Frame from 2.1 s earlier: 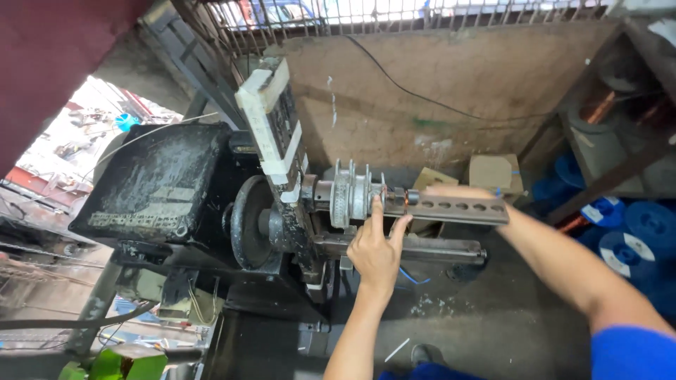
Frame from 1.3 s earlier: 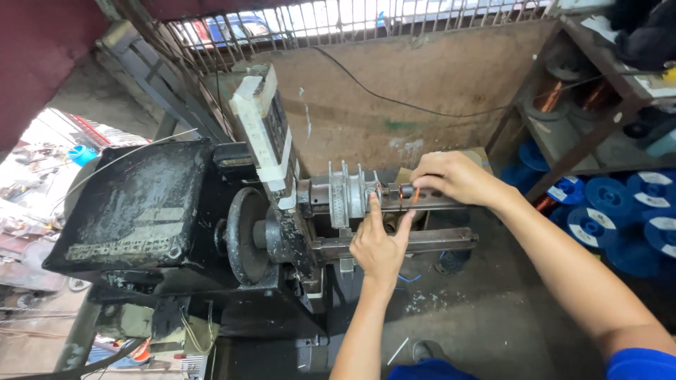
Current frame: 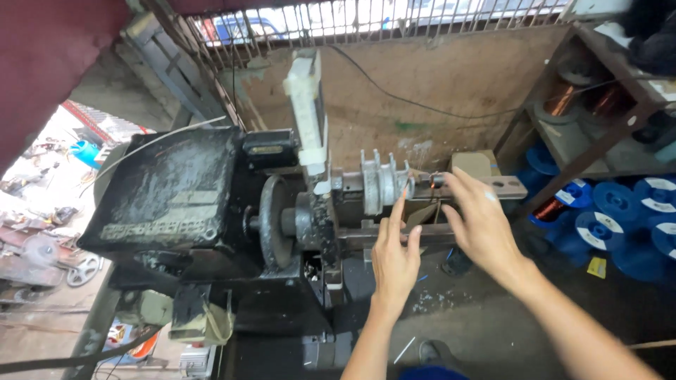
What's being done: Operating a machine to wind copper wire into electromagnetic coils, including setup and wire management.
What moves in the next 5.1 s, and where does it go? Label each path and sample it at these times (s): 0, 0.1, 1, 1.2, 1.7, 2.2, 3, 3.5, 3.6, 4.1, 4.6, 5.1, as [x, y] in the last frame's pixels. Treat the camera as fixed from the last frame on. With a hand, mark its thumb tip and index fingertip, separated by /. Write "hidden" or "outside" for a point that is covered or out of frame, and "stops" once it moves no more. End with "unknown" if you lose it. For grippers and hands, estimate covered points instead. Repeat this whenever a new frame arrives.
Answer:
thin white wire guide tube: hidden hidden [377, 321] [378, 324] [382, 328] [394, 339] [400, 338] [397, 335] [397, 333] [398, 326] [401, 333] [398, 339]
copper winding wire: [411, 188] [405, 191] [420, 193] [409, 225] [415, 213] [402, 218] [392, 201] [396, 199] [396, 196] [394, 202] [405, 227] [393, 221]
left hand: [418, 227]/[401, 199] [390, 240]/[395, 221] [269, 379]/[270, 370] [229, 377]/[217, 370] [240, 346]/[245, 337] [374, 363]/[384, 360] outside/[410, 377] outside outside stops
right hand: [446, 206]/[445, 174] [445, 238]/[446, 228] [378, 307]/[376, 321] [379, 311]/[376, 329] [381, 321]/[378, 338] [389, 326]/[389, 337] [398, 340]/[403, 352] [394, 338]/[398, 348] [394, 335]/[398, 346] [396, 336]/[401, 348] [400, 337]/[400, 352] [395, 351]/[401, 353]

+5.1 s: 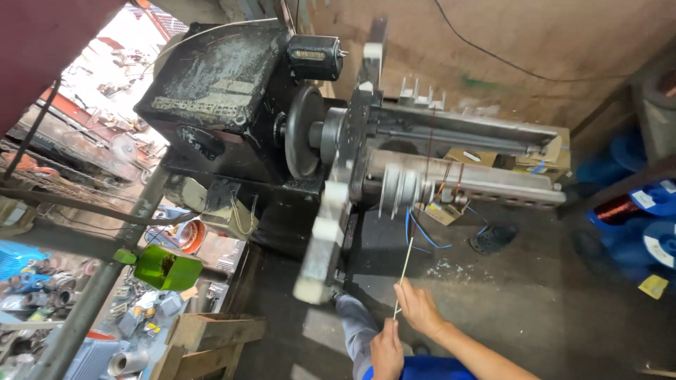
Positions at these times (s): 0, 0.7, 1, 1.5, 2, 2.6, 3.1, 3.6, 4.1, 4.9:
copper winding wire: [428, 169] [437, 159] [430, 150] [430, 159] [435, 139] [436, 144] [431, 158] [434, 149] [433, 148] [435, 140]
left hand: [396, 323]/[397, 324] [395, 324]/[399, 323] [402, 320]/[400, 316] [396, 323]/[401, 322] [396, 320]/[402, 320] [395, 317]/[402, 319] [403, 321]/[404, 320] [398, 315]/[398, 319] [400, 313]/[402, 316] [401, 310]/[403, 309]
right hand: [395, 289]/[400, 293] [397, 293]/[401, 296] [404, 297]/[403, 294] [397, 295]/[403, 298] [397, 288]/[399, 297] [398, 288]/[400, 296] [401, 295]/[404, 300] [400, 285]/[399, 280] stops

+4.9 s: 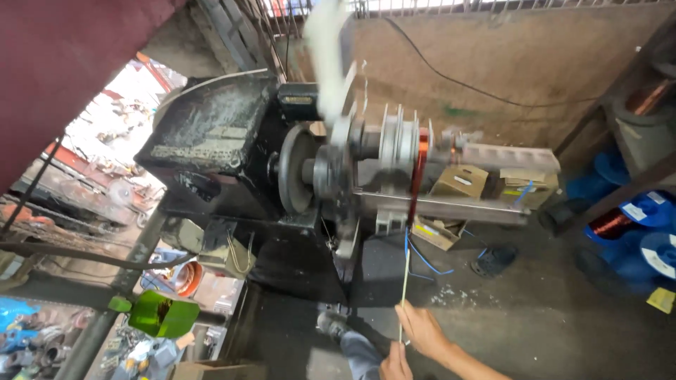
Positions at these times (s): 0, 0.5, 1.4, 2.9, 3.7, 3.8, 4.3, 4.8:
copper winding wire: [419, 169] [424, 170] [422, 172] [418, 181] [418, 175] [414, 177] [414, 190] [417, 177]
right hand: [398, 312]/[403, 317] [405, 324]/[403, 322] [399, 314]/[401, 320] [400, 303]/[404, 308] stops

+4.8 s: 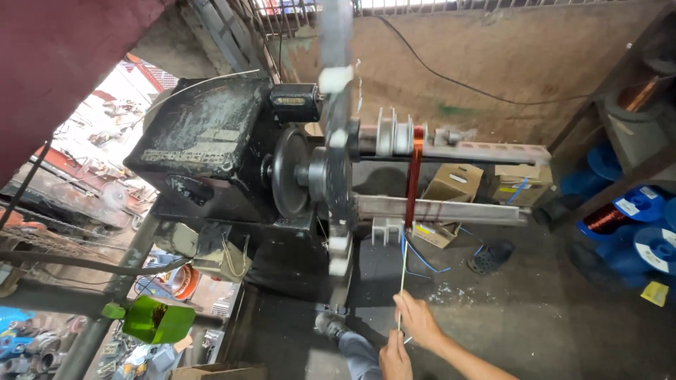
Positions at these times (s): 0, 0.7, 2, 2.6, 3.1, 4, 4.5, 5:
thin white wire guide tube: [401, 289] [403, 285] [404, 274] [401, 292] [396, 296] [381, 286] [308, 261] [370, 298]
left hand: [400, 333]/[402, 331] [397, 329]/[401, 332] [400, 325]/[404, 328] [397, 343]/[401, 348] [392, 343]/[396, 341] [366, 365]/[370, 352] [300, 375]/[322, 365] [370, 362]/[379, 360]
right hand: [397, 301]/[400, 312] [398, 291]/[400, 309] [399, 284]/[395, 304] [395, 304]/[397, 323] [388, 308]/[393, 320] [374, 300]/[370, 338] [297, 281]/[305, 329] [362, 316]/[371, 331]

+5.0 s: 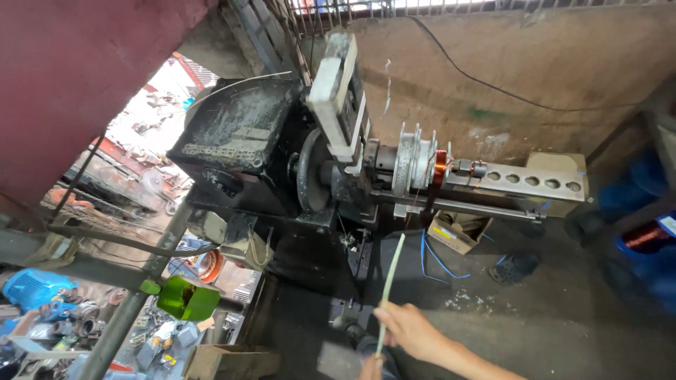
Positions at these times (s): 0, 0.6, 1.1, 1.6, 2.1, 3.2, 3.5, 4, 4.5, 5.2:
thin white wire guide tube: [386, 296] [406, 297] [403, 312] [406, 313] [408, 323] [408, 307] [404, 308] [407, 296] [408, 292] [404, 302]
copper winding wire: [438, 174] [441, 176] [442, 189] [444, 180] [445, 190] [440, 179] [436, 181] [439, 172] [441, 169] [438, 174]
left hand: [381, 357]/[391, 356] [400, 349]/[404, 346] [400, 360]/[400, 351] [405, 354]/[404, 350] [408, 356]/[407, 350] [404, 353]/[406, 351] [402, 350]/[405, 353] [405, 339]/[406, 335] [404, 335]/[407, 333] [402, 342]/[403, 344]
right hand: [376, 311]/[384, 327] [396, 305]/[400, 321] [394, 322]/[400, 334] [401, 325]/[402, 332] [401, 330]/[407, 334] [402, 319]/[406, 326] [397, 316]/[402, 321] [399, 307]/[408, 320] [399, 304]/[409, 316] [396, 312]/[409, 325]

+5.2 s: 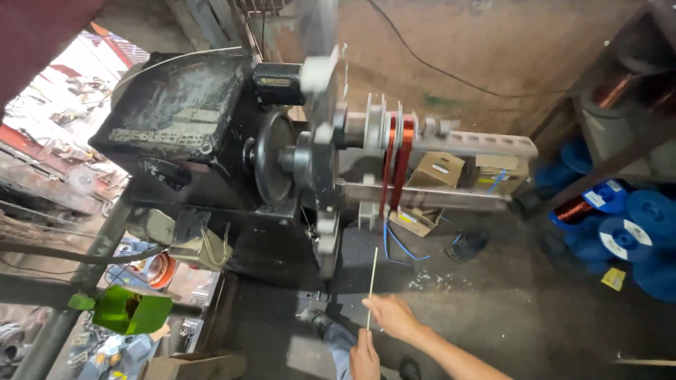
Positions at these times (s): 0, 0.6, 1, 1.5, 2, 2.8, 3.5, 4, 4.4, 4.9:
thin white wire guide tube: [371, 291] [372, 279] [373, 284] [372, 283] [374, 280] [376, 292] [375, 274] [373, 279] [374, 279] [371, 292]
copper winding wire: [400, 161] [401, 158] [401, 160] [398, 174] [404, 165] [401, 176] [396, 158] [398, 164] [403, 168] [399, 174]
left hand: [370, 332]/[370, 333] [369, 322]/[371, 323] [372, 327]/[373, 329] [372, 319]/[375, 320] [373, 323]/[375, 330] [376, 330]/[379, 336] [374, 320]/[378, 326] [371, 322]/[375, 324] [371, 319]/[377, 319] [371, 328]/[375, 331]
right hand: [364, 303]/[377, 314] [366, 291]/[373, 301] [367, 293]/[376, 306] [365, 289]/[373, 296] [365, 291]/[375, 298] [369, 297]/[380, 306] [369, 285]/[377, 296] [366, 289]/[375, 299] [366, 288]/[372, 298] [365, 300]/[372, 311]

